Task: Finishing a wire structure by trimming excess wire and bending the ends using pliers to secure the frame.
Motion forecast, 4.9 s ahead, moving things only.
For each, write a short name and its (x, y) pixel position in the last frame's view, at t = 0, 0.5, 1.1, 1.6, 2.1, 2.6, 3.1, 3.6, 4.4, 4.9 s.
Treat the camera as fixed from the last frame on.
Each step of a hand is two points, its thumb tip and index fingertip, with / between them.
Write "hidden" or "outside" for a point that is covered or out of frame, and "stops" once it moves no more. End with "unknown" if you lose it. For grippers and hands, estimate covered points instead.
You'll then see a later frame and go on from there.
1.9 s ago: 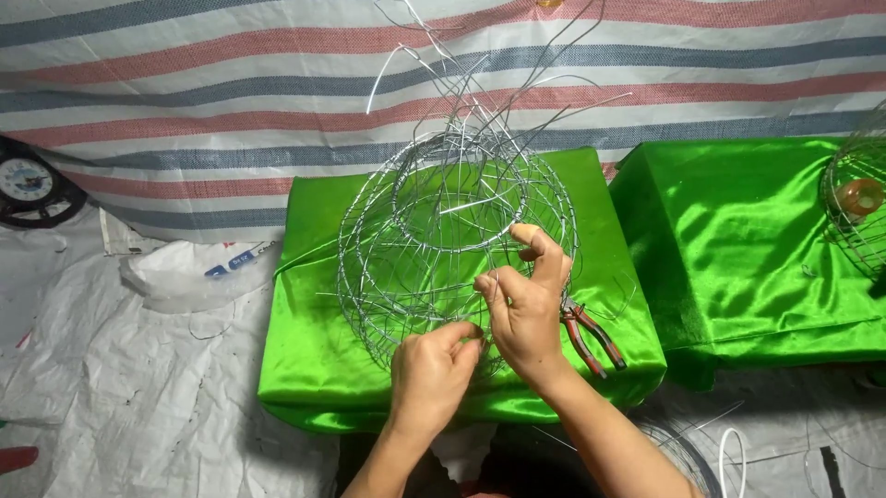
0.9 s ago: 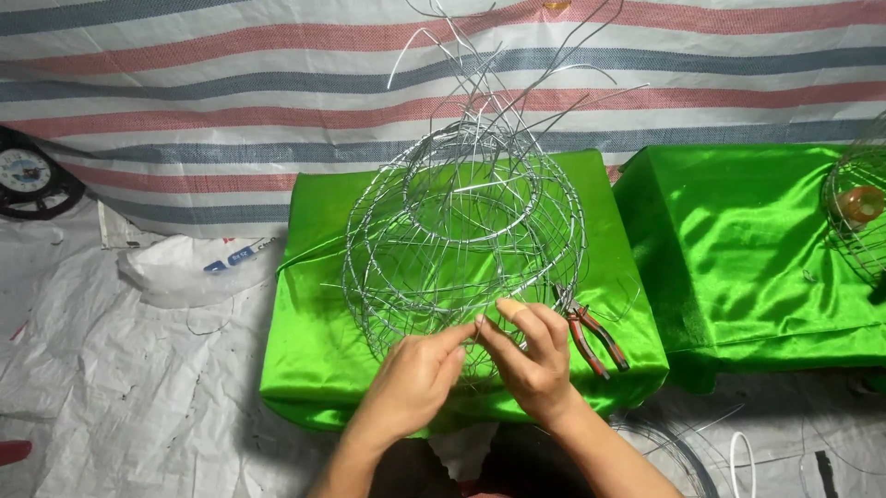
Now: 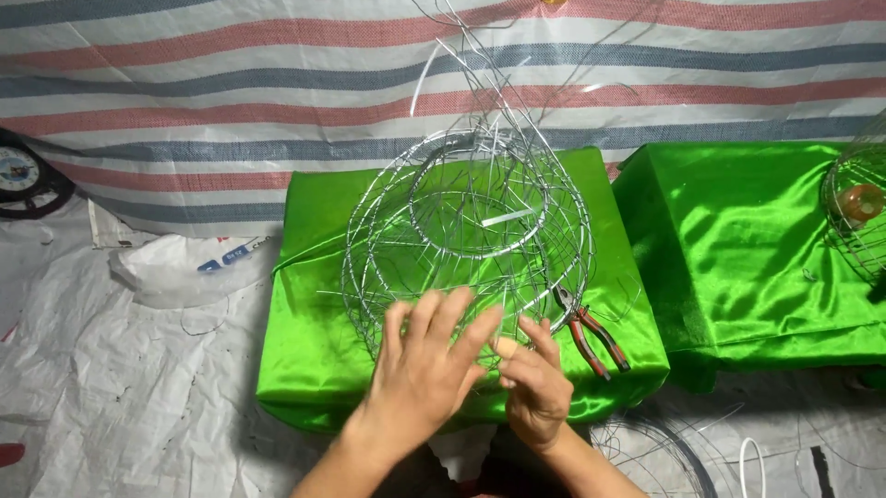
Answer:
left hand: (480, 365)/(494, 307) (492, 391)/(498, 307) (506, 383)/(468, 347) (516, 378)/(476, 341) (504, 357)/(471, 340) (498, 348)/(477, 343) (472, 349)/(470, 335) (478, 352)/(465, 341) (489, 349)/(508, 302) (463, 327)/(491, 311)
right hand: (505, 371)/(498, 374) (517, 389)/(506, 387) (518, 412)/(507, 411) (548, 437)/(533, 435) (554, 491)/(540, 491) (571, 472)/(554, 477) (523, 464)/(531, 417) (529, 431)/(494, 445) (504, 249)/(489, 287) (479, 271)/(484, 282)

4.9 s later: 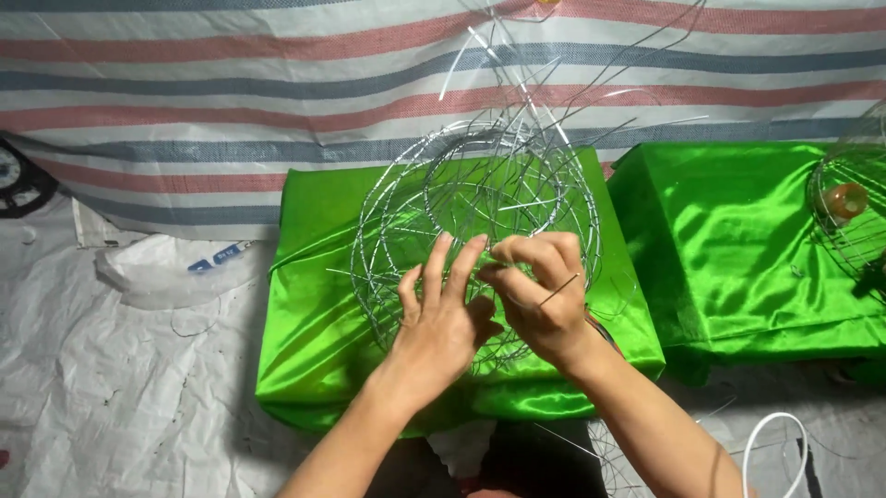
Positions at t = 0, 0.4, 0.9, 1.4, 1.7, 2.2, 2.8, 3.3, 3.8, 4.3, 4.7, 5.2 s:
red and black pliers: (599, 329) (599, 329) (599, 329) (599, 329) (599, 329) (599, 329) (599, 329) (599, 329) (584, 321) (587, 319) (612, 332) (518, 373)
left hand: (464, 322)/(491, 305) (489, 308)/(475, 307) (474, 308)/(482, 293) (462, 308)/(454, 289) (476, 350)/(475, 272) (465, 329)/(481, 268) (466, 327)/(460, 249) (454, 319)/(474, 271) (453, 292)/(473, 266) (495, 281)/(489, 274) (487, 274)/(487, 264) (487, 275)/(477, 281)
right hand: (482, 264)/(486, 276) (511, 280)/(526, 238) (582, 349)/(595, 346) (455, 339)/(489, 303) (465, 333)/(498, 316) (470, 325)/(492, 307) (468, 318)/(492, 321) (507, 300)/(502, 294) (593, 343)/(614, 341) (585, 355)/(603, 358) (608, 370)/(625, 362) (516, 463)/(473, 378)

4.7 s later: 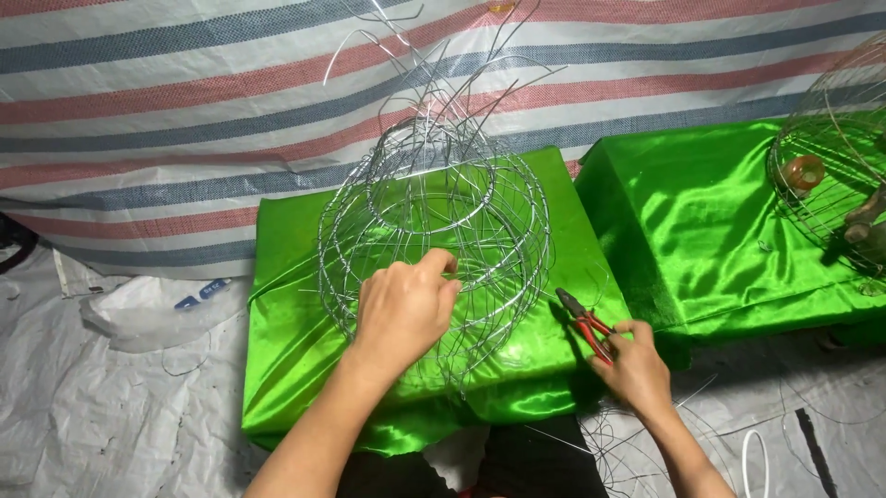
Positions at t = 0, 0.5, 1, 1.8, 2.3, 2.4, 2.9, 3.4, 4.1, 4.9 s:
red and black pliers: (587, 325) (466, 375) (456, 370) (450, 372) (453, 368) (454, 365) (476, 355) (467, 368) (443, 384) (439, 371)
left hand: (452, 281)/(452, 271) (452, 282)/(442, 289) (455, 279)/(443, 286) (457, 281)/(445, 289) (455, 278)/(444, 284) (455, 279)/(443, 286) (455, 286)/(444, 290) stops
right hand: (591, 363)/(608, 354) (492, 465)/(445, 385) (467, 461)/(433, 368) (442, 475)/(423, 365) (472, 464)/(441, 359) (477, 461)/(443, 359) (526, 431)/(457, 359) (499, 452)/(452, 391) (489, 475)/(448, 391) (496, 466)/(457, 370)

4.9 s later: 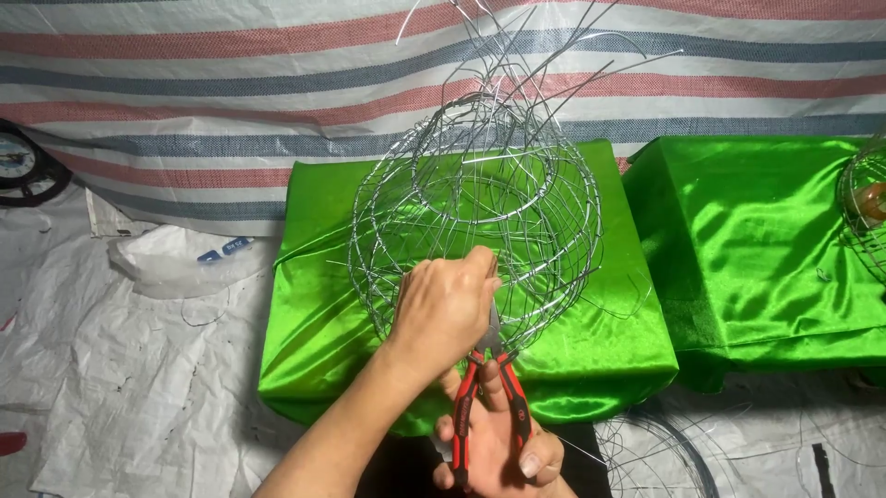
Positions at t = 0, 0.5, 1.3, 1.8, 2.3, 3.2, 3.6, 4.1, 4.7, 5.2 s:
red and black pliers: (489, 373) (498, 371) (489, 364) (483, 368) (559, 373) (536, 269) (531, 259) (549, 291) (542, 291) (537, 289)
left hand: (498, 275)/(490, 282) (497, 282)/(486, 285) (490, 279)/(482, 283) (483, 279)/(477, 281) (478, 272)/(484, 275) (475, 262)/(479, 259) (469, 256)/(474, 262) (477, 249)/(485, 220) (489, 256)/(485, 260) (488, 244)/(471, 267)
right hand: (523, 473)/(489, 366) (543, 470)/(503, 377) (530, 440)/(487, 370) (498, 441)/(482, 387) (548, 435)/(532, 363) (566, 277)/(546, 241) (578, 257)/(577, 253) (580, 309)/(569, 292) (597, 311)/(564, 289) (571, 293)/(578, 282)

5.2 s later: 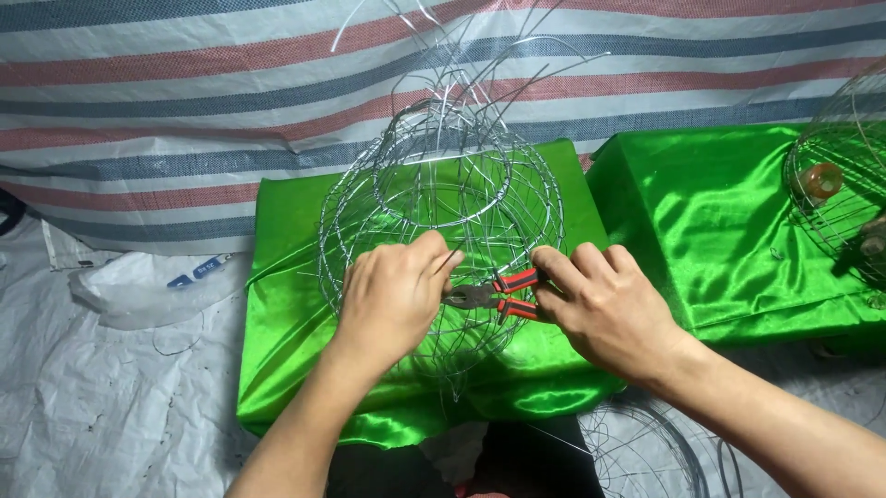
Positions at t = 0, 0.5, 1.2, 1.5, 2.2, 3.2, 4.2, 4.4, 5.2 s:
silver wire cage frame: (442, 235) (448, 243) (446, 239) (440, 231) (425, 231) (423, 239) (430, 235) stops
red and black pliers: (507, 295) (643, 287) (578, 295) (576, 290) (587, 271) stops
left hand: (455, 255)/(440, 278) (459, 290)/(475, 279) (483, 264)/(492, 260) (462, 260)/(471, 239) (458, 266)/(456, 286) (466, 297)/(463, 297) (457, 301)/(446, 302) (459, 305)/(449, 310) (449, 297)/(433, 299)
right hand: (540, 296)/(546, 284) (624, 322)/(632, 298) (565, 324)/(582, 300) (583, 288)/(583, 268) (462, 200)/(437, 217) (514, 202)/(520, 164) (446, 259)/(460, 253) (451, 273)/(453, 277) (437, 225)/(445, 214)

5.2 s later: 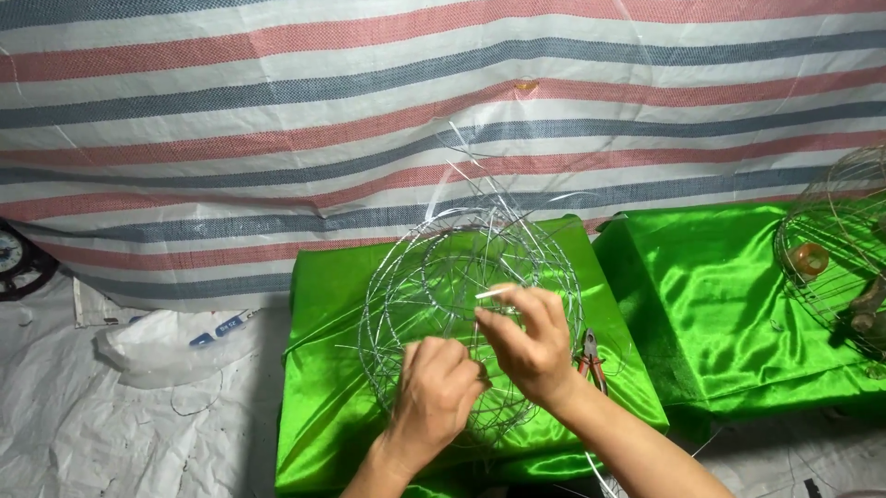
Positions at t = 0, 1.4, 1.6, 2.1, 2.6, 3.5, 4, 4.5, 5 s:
left hand: (485, 376)/(471, 378) (490, 379)/(479, 305) (489, 380)/(477, 295) (486, 360)/(475, 283) (490, 379)/(501, 302) (492, 350)/(482, 365) (499, 350)/(479, 316) (478, 346)/(467, 303) (477, 347)/(473, 298)
right hand: (477, 315)/(483, 307) (508, 313)/(495, 288) (531, 313)/(490, 285) (482, 343)/(492, 300) (487, 338)/(489, 303) (481, 374)/(500, 385) (481, 373)/(498, 355) (496, 327)/(485, 307) (483, 323)/(469, 317)

